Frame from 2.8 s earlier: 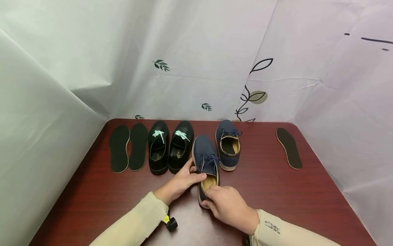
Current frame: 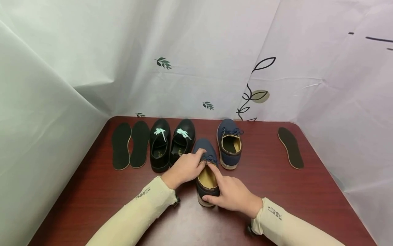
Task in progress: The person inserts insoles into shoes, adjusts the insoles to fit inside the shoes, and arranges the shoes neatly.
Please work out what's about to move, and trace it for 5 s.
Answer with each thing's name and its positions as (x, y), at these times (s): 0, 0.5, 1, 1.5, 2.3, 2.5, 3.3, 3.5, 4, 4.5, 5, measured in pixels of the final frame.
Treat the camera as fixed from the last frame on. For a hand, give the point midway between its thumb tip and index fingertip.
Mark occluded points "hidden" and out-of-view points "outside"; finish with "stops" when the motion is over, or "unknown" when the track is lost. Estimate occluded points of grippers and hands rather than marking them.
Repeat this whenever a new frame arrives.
dark insole: (291, 147) (291, 147) (291, 147) (291, 147) (291, 147) (291, 147) (292, 153) (292, 152) (290, 152) (287, 151) (288, 155)
right hand: (203, 181) (203, 178) (206, 202) (208, 191) (264, 148) (275, 148) (286, 151) (284, 148) (284, 147) (283, 149) (283, 151)

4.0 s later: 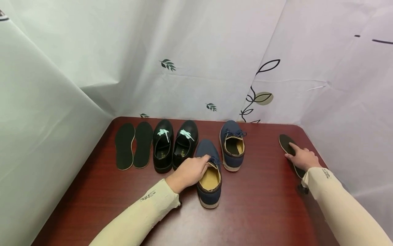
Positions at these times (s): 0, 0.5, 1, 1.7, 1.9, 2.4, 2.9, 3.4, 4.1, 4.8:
dark insole: (294, 154) (291, 153) (292, 157) (289, 157) (288, 154) (283, 153) (263, 164) (238, 195) (230, 199) (219, 194)
right hand: (288, 150) (286, 151) (286, 154) (290, 159) (291, 156) (283, 153) (261, 162) (235, 190) (227, 195) (211, 189)

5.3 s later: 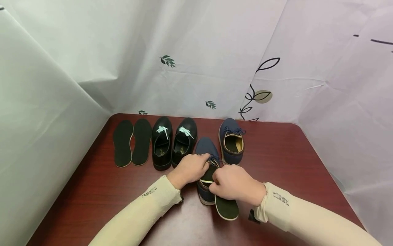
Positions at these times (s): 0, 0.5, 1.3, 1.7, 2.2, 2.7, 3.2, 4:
dark insole: (220, 189) (216, 183) (214, 186) (216, 187) (213, 183) (211, 182) (210, 179) (209, 177)
right hand: (218, 189) (215, 184) (206, 183) (212, 188) (211, 184) (209, 179) (208, 189) (211, 181)

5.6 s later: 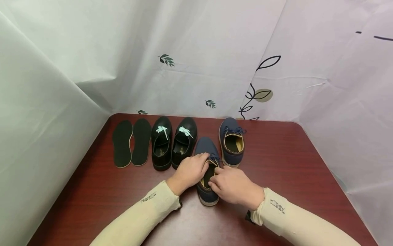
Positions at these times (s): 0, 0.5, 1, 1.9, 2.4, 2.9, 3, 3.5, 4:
left hand: (206, 160) (206, 160) (206, 160) (206, 160) (207, 161) (198, 160) (197, 161) (198, 164) (201, 161)
right hand: (209, 189) (208, 198) (205, 199) (205, 204) (206, 208) (206, 210) (206, 210) (206, 211) (211, 208)

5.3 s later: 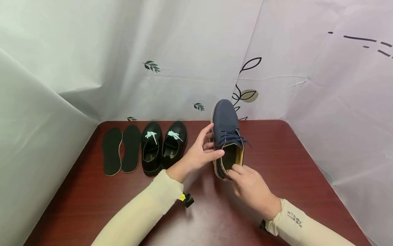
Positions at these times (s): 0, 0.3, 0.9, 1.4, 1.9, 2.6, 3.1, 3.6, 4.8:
navy blue lace-up shoe: (227, 138) (229, 138) (243, 132) (249, 137) (242, 144) (241, 144) (241, 142) (242, 141) (244, 140)
dark insole: (229, 152) (231, 151) (243, 142) (249, 141) (242, 146) (241, 146) (241, 144) (242, 142) (245, 140)
left hand: (216, 136) (216, 136) (214, 142) (208, 149) (206, 153) (202, 162) (197, 166) (194, 170) (182, 177)
right hand: (228, 179) (231, 177) (241, 167) (246, 166) (239, 166) (238, 159) (227, 155) (230, 155) (233, 151)

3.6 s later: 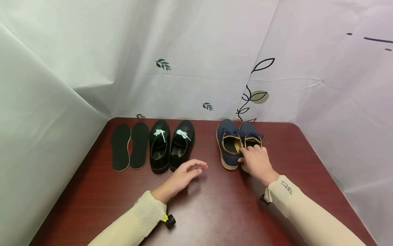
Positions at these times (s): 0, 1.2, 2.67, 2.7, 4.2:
left hand: (202, 170) (190, 177) (165, 190) (165, 190) (170, 164)
right hand: (239, 157) (241, 153) (170, 166) (171, 167) (187, 176)

